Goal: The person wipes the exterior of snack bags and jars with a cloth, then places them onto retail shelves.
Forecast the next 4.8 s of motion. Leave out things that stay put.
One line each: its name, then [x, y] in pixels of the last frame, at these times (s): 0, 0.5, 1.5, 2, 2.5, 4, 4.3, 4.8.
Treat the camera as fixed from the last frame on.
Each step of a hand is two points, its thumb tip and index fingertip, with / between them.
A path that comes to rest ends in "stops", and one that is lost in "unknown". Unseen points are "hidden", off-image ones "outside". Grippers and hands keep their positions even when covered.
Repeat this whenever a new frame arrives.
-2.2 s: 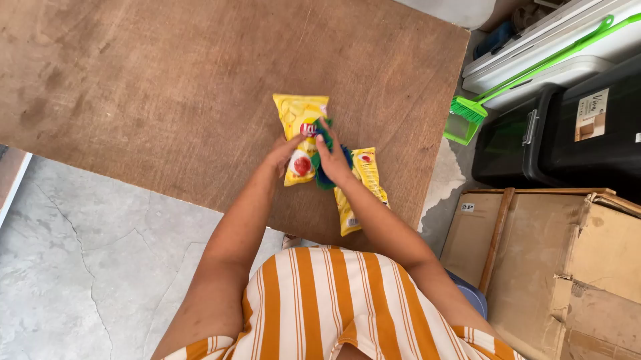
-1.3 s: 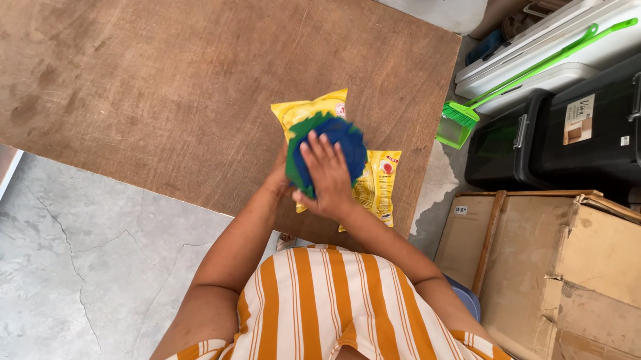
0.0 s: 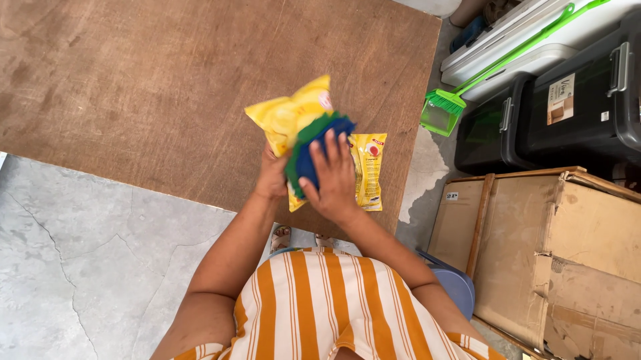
yellow Lay's chip bag: [296, 132] [311, 148] [305, 133] [314, 168] [300, 170] [318, 157] [322, 159] [311, 136]
yellow Lay's chip bag: [368, 172] [368, 172] [368, 172] [368, 172] [368, 172] [380, 158] [390, 152] [347, 156]
round blue and green cloth: [317, 152] [344, 174] [376, 151] [341, 138] [321, 140] [282, 146] stops
left hand: [294, 145]/[292, 122] [302, 152]/[304, 128] [284, 130]/[309, 126] [315, 160]/[333, 158] [295, 163]/[309, 152] [325, 162]/[290, 138] [336, 166]/[317, 141] [333, 167]/[328, 149]
right hand: [300, 178]/[317, 143] [346, 166]/[340, 139] [361, 175]/[374, 138] [332, 156]/[344, 118] [319, 148]/[321, 121] [390, 167]/[408, 149] [401, 165]/[402, 153] [358, 167]/[349, 160]

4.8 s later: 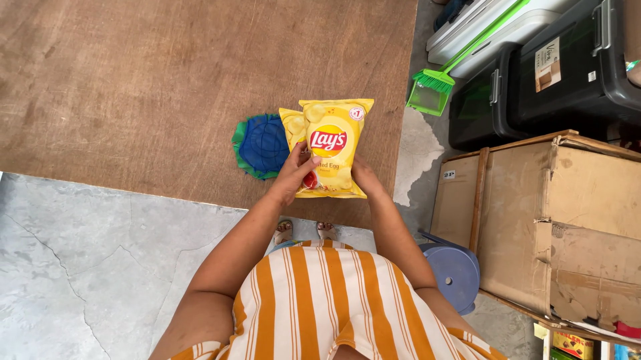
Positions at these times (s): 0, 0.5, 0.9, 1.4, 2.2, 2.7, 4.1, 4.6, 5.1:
yellow Lay's chip bag: [334, 147] [314, 141] [308, 137] [338, 139] [478, 268] outside outside outside outside
left hand: [318, 158]/[314, 141] [312, 155]/[287, 137] [304, 145]/[281, 138] [332, 151]/[316, 132] [462, 262]/[458, 233] outside/[534, 357] outside outside outside
right hand: [346, 157]/[337, 151] [326, 154]/[333, 143] [327, 149]/[323, 146] [347, 168]/[343, 157] [446, 285]/[449, 269] outside outside outside outside

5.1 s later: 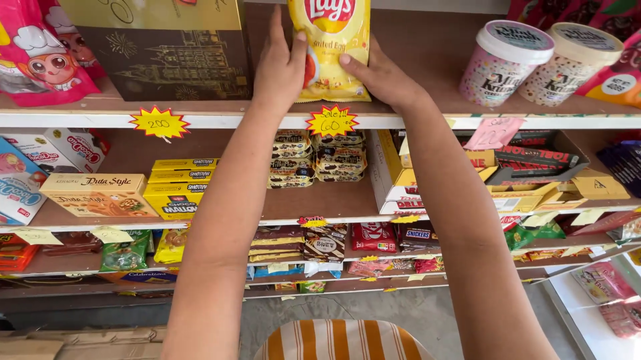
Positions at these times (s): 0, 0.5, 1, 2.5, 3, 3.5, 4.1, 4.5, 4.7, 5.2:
yellow Lay's chip bag: [330, 35] [328, 36] [309, 70] [309, 70] [309, 70] hidden hidden hidden hidden hidden
pink-lidded Mini Krunch cereal jar: [504, 63] [504, 63] [504, 63] [463, 100] [477, 132] outside outside hidden hidden hidden
cream-lidded Mini Krunch cereal jar: [569, 64] [569, 64] [569, 64] [534, 102] [549, 109] [392, 257] outside outside outside hidden
left hand: [303, 34]/[276, 3] [320, 53]/[281, 15] [381, 75]/[347, 29] [484, 125]/[448, 84] [483, 169]/[425, 125] [348, 333]/outside outside outside outside unknown
right hand: [340, 58]/[353, 27] [343, 55]/[356, 27] [402, 86]/[445, 49] [497, 123]/[585, 82] [486, 136]/[614, 120] [353, 288]/[402, 237] outside outside outside unknown

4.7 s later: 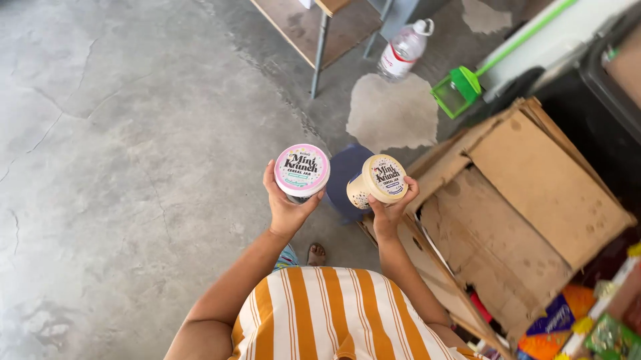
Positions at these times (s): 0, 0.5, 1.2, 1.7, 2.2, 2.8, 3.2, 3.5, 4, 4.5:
pink-lidded Mini Krunch cereal jar: [301, 173] [184, 27] outside outside outside outside outside outside hidden hidden
cream-lidded Mini Krunch cereal jar: [378, 182] [283, 64] outside outside outside outside outside stops
left hand: [320, 195]/[273, 162] [231, 89]/[183, 67] [260, 4]/outside outside outside outside outside outside outside outside
right hand: [371, 196]/[407, 177] [280, 94]/[309, 72] [285, 17]/[317, 3] outside outside outside outside outside outside outside

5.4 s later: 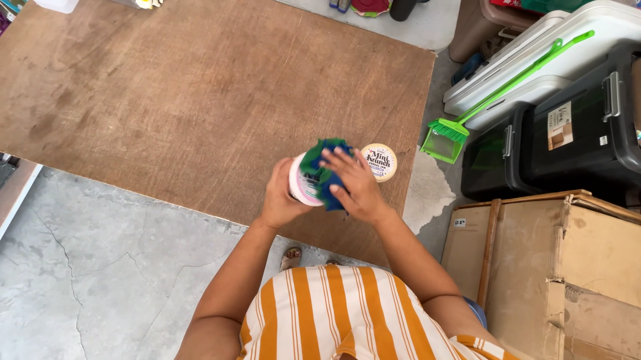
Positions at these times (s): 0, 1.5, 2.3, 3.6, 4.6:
round blue and green cloth: [329, 173] [333, 185] [336, 200] [371, 154] [371, 172]
pink-lidded Mini Krunch cereal jar: [306, 180] [313, 164] [325, 167] [306, 161] [306, 161]
cream-lidded Mini Krunch cereal jar: [378, 162] [378, 162] [378, 162] hidden [357, 160]
left hand: [316, 196]/[295, 157] [322, 183]/[314, 158] [337, 192]/[311, 157] [371, 183]/[359, 153] [362, 183]/[352, 149]
right hand: [328, 188]/[320, 165] [331, 187]/[350, 143] [347, 181]/[341, 172] [349, 180]/[371, 142] [354, 201]/[363, 179]

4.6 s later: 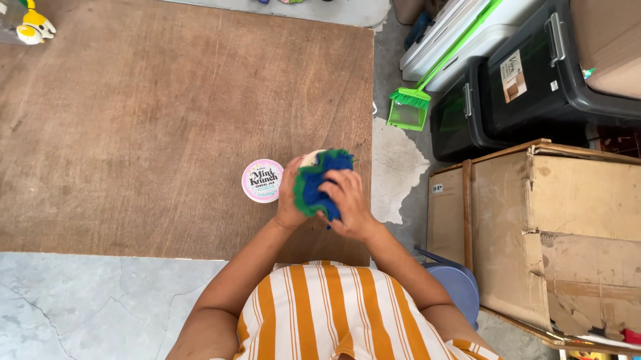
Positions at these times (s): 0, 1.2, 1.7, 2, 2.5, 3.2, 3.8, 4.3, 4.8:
round blue and green cloth: [322, 184] [319, 174] [313, 177] [313, 186] [319, 185] [296, 198] [307, 190] [310, 179] [290, 208]
cream-lidded Mini Krunch cereal jar: [311, 170] [297, 186] [298, 192] [292, 186] [298, 192] [292, 184] [285, 190] [294, 196] [288, 187]
left hand: [323, 189]/[305, 158] [310, 201]/[279, 167] [312, 207]/[281, 171] [308, 203]/[272, 168] [314, 209]/[280, 173] [302, 205]/[273, 169] [299, 203]/[265, 171] [306, 214]/[276, 177] [294, 204]/[265, 175]
right hand: [317, 211]/[321, 188] [314, 182]/[313, 168] [309, 180]/[311, 168] [308, 192]/[308, 180] [315, 189]/[316, 178] [292, 212]/[290, 202] [304, 198]/[306, 190] [306, 182]/[310, 176] [283, 217]/[285, 209]

